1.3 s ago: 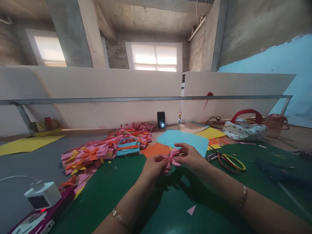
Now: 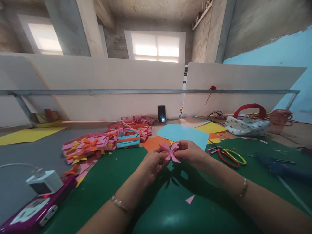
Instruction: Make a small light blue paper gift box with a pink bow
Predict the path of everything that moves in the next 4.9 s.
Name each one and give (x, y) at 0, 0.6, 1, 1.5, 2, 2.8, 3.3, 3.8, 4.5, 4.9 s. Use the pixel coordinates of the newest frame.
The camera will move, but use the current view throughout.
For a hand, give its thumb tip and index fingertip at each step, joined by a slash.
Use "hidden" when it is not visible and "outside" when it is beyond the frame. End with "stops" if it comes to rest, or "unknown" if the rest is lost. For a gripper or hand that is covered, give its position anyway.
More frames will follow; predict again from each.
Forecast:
pink paper butterfly-shaped bow cutout: (170, 153) (170, 154) (169, 153) (169, 153) (168, 151) (169, 153) (164, 147) (169, 150) (173, 153) (173, 150)
pink paper butterfly-shaped bow cutout: (170, 153) (169, 154) (169, 153) (169, 154) (167, 152) (169, 153) (164, 147) (166, 151) (172, 154) (170, 150)
red and yellow handled scissors: (229, 156) (229, 156) (229, 156) (229, 156) (229, 156) (229, 156) (229, 156) (224, 152) (223, 142) (233, 153)
left hand: (172, 155)/(171, 150) (174, 154)/(170, 153) (170, 154)/(167, 150) (170, 155)/(168, 152) (173, 155)/(166, 148) (175, 153)/(169, 143) (172, 149)/(169, 150) (174, 149)/(171, 148) (177, 153)/(175, 151) (179, 155)/(178, 152)
right hand: (174, 156)/(171, 148) (173, 157)/(171, 145) (173, 145)/(171, 147) (172, 152)/(172, 145) (173, 149)/(171, 144) (173, 152)/(171, 145) (174, 151)/(172, 147) (227, 155)/(226, 155) (222, 149)/(220, 150) (179, 154)/(175, 151)

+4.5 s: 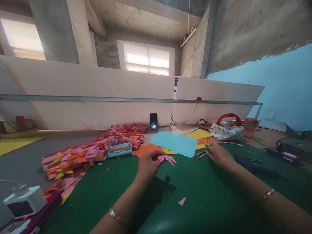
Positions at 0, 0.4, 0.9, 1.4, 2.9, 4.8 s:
pink paper butterfly-shaped bow cutout: (166, 159) (166, 156) (170, 158) (175, 159) (189, 141) (182, 152)
pink paper butterfly-shaped bow cutout: (166, 159) (165, 155) (167, 157) hidden (125, 170) (125, 170)
red and yellow handled scissors: (209, 146) (216, 155) stops
left hand: (169, 158)/(167, 156) (171, 159)/(170, 157) (171, 157)/(171, 163) unknown
right hand: (208, 153)/(206, 154) (172, 159)/(168, 156) (172, 156)/(175, 158) (176, 155)/(179, 157) (190, 142)/(192, 139) (182, 152)/(182, 147)

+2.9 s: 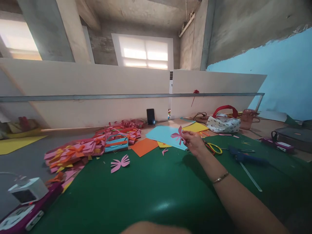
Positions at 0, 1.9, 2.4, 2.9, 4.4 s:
pink paper butterfly-shaped bow cutout: (179, 135) (173, 145) (172, 147) (168, 151) (147, 169)
right hand: (181, 136)/(183, 133) (174, 146)/(174, 141) (173, 148)/(173, 143) (168, 150)/(168, 145) (156, 152)/(158, 150)

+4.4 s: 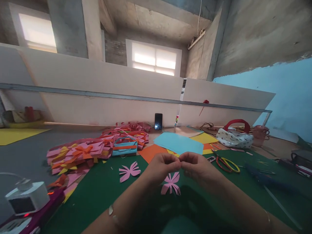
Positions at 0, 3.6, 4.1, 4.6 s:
pink paper butterfly-shaped bow cutout: (171, 184) hidden hidden (175, 211)
blue hot glue gun: (264, 179) (188, 170) (218, 139) (250, 173)
right hand: (180, 164)/(180, 161) (189, 178)/(190, 179) (220, 150)/(213, 148) (239, 169)/(231, 163)

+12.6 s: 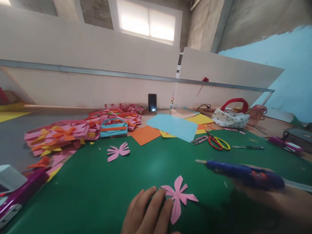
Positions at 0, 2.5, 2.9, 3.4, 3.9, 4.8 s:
pink paper butterfly-shaped bow cutout: hidden (187, 186) (163, 113) (142, 139) (144, 138) (146, 140)

